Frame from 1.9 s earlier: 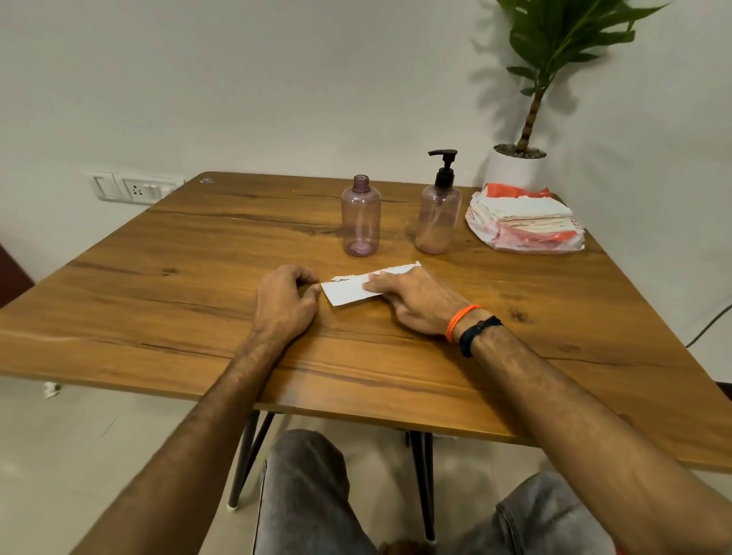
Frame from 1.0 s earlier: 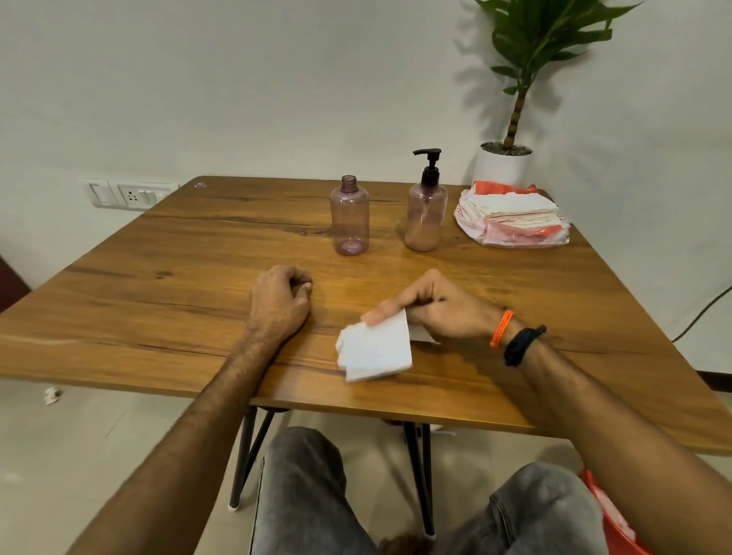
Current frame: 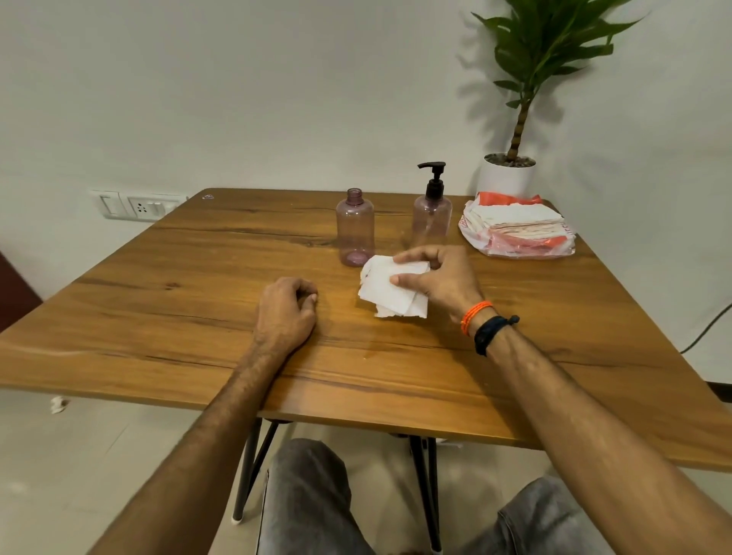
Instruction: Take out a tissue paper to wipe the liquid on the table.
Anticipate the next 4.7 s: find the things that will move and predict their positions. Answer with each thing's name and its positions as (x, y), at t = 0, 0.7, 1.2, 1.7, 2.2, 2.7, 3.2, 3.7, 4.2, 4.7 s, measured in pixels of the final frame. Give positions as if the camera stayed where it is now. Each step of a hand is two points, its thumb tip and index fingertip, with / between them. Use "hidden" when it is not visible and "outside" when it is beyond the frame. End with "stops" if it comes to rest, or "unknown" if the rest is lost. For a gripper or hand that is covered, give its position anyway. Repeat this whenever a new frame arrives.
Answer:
white tissue paper: (392, 286) (377, 285) (370, 324) (402, 313) (359, 377) (391, 327) (375, 315) (360, 312) (359, 326) (374, 319)
left hand: (312, 293)/(315, 289) (311, 293)/(314, 287) (311, 296)/(315, 290) (317, 301)/(320, 293) (314, 307)/(321, 296) (314, 309)/(323, 299) (366, 323)/(356, 304) (359, 322)/(341, 295) (343, 312)/(344, 301) (353, 307)/(338, 281)
right hand: (389, 279)/(396, 259) (380, 296)/(366, 286) (403, 336)/(363, 330) (417, 334)/(389, 309) (388, 391)/(340, 384) (399, 325)/(381, 310) (377, 308)/(375, 293) (373, 319)/(372, 301) (368, 318)/(368, 324) (372, 318)/(372, 302)

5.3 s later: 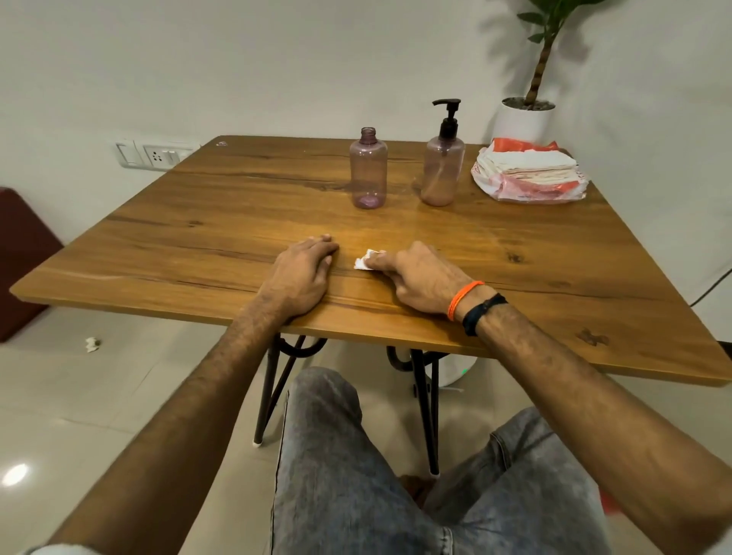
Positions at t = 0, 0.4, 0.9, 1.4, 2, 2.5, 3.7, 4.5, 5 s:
white tissue paper: (368, 261) (346, 298) (426, 324) (414, 278) (410, 307) (398, 352) (377, 264) (365, 261) (361, 343)
left hand: (331, 258)/(336, 243) (328, 258)/(335, 241) (329, 259)/(336, 243) (329, 259)/(335, 243) (333, 263)/(337, 247) (334, 265)/(337, 249) (323, 263)/(332, 247) (314, 259)/(323, 242) (314, 260)/(322, 243)
right hand: (393, 272)/(364, 258) (392, 301)/(344, 295) (465, 307)/(425, 321) (445, 274)/(410, 267) (448, 301)/(411, 284) (439, 350)/(396, 336) (399, 277)/(371, 258) (390, 262)/(360, 247) (414, 343)/(361, 348)

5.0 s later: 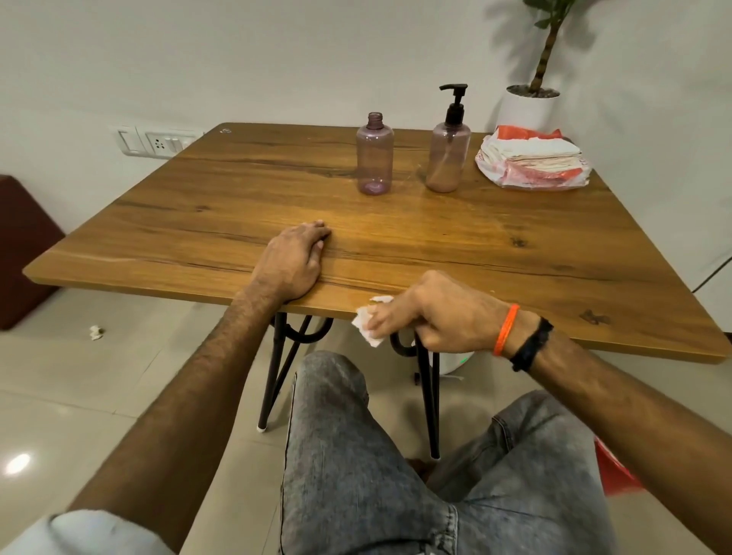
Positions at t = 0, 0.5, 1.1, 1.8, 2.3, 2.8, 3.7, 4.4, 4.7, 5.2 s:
white tissue paper: (371, 322) (375, 264) (417, 251) (431, 260) (425, 315) (387, 296) (383, 307) (397, 215) (405, 219) (439, 197)
left hand: (322, 243)/(329, 227) (323, 244)/(329, 227) (323, 245)/(329, 229) (322, 244)/(329, 229) (324, 244)/(330, 228) (323, 243)/(330, 228) (322, 244)/(328, 229) (397, 221)/(386, 195) (386, 221)/(401, 208) (335, 224)/(335, 208)
right hand: (421, 322)/(370, 326) (402, 274)/(370, 261) (455, 256)/(419, 241) (469, 267)/(432, 251) (455, 314)/(425, 302) (420, 317)/(381, 297) (406, 298)/(377, 292) (409, 219)/(406, 207) (424, 193)/(413, 210) (447, 187)/(443, 180)

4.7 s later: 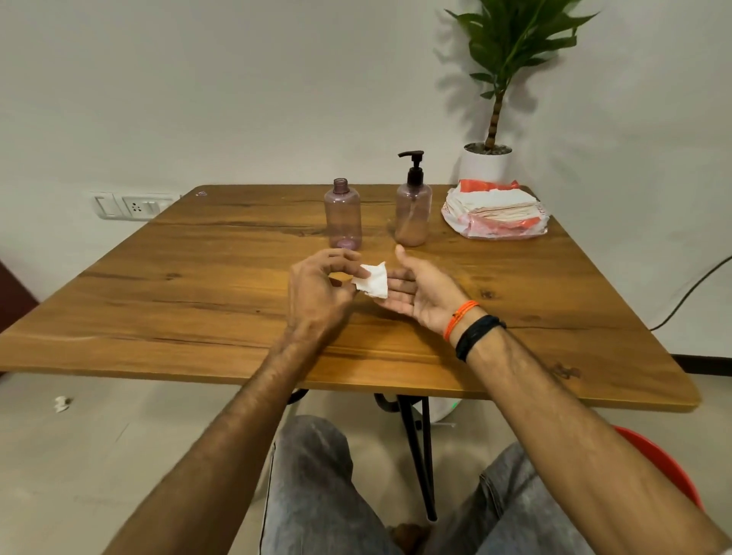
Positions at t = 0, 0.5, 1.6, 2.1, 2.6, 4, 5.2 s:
white tissue paper: (373, 280) (405, 256) (350, 275) (328, 333) (337, 273) (390, 262) (407, 282)
left hand: (354, 284)/(367, 271) (305, 287)/(305, 271) (298, 292)/(299, 277) stops
right hand: (389, 255)/(380, 271) (412, 246)/(408, 239) (373, 281)/(348, 268) (349, 341)/(314, 335) (358, 280)/(334, 266) (412, 268)/(396, 256) (432, 292)/(403, 275)

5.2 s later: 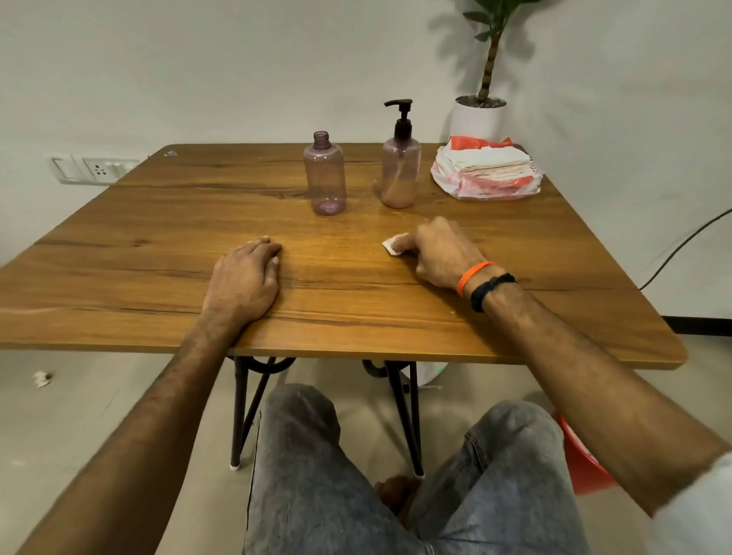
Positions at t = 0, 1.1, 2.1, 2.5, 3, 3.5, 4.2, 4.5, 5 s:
white tissue paper: (395, 245) (330, 333) (296, 304) (308, 262) (317, 362) (343, 281) (472, 251) (561, 250) (705, 269)
left hand: (276, 260)/(278, 244) (276, 259)/(278, 244) (276, 258)/(278, 242) (277, 257)/(279, 242) (276, 260)/(278, 244) (304, 236)/(309, 234) (457, 255)/(458, 244) (541, 237)/(544, 235) (689, 276)/(693, 259)
right hand: (420, 255)/(389, 238) (372, 338)/(333, 325) (332, 304)/(296, 295) (331, 265)/(304, 254) (340, 353)/(309, 350) (353, 282)/(340, 264) (488, 254)/(476, 241) (576, 252)/(569, 235) (715, 278)/(716, 269)

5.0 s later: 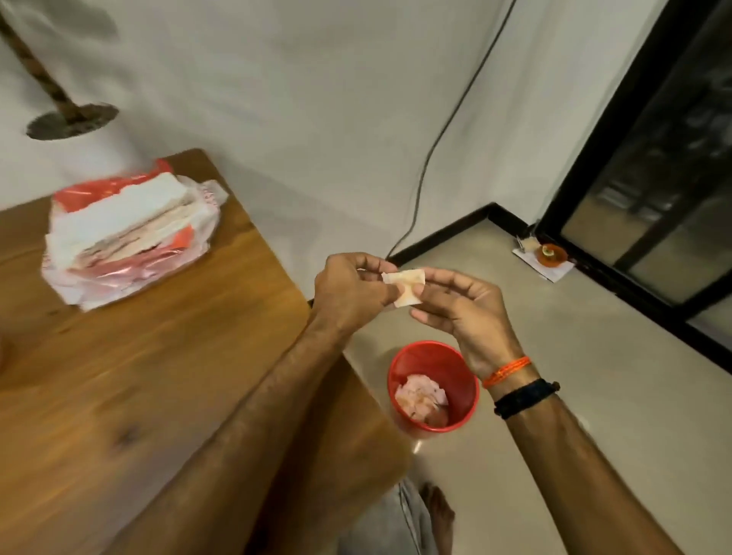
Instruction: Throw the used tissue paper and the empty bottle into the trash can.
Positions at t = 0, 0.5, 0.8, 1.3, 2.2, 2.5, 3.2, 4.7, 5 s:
white tissue paper: (405, 286) (450, 335) (441, 362) (439, 334) hidden hidden hidden hidden hidden
empty purple bottle without cap: outside outside outside outside outside outside outside (270, 236) (447, 244)
left hand: (400, 291)/(394, 275) (438, 337)/(443, 321) (433, 358)/(438, 354) (441, 306)/(435, 300) outside outside outside (222, 238)/(225, 214) (452, 238)/(440, 215)
right hand: (418, 291)/(416, 277) (459, 343)/(457, 332) (458, 379)/(453, 363) (458, 322)/(457, 307) (45, 291)/(44, 268) outside outside (281, 254)/(282, 202) (462, 270)/(459, 219)

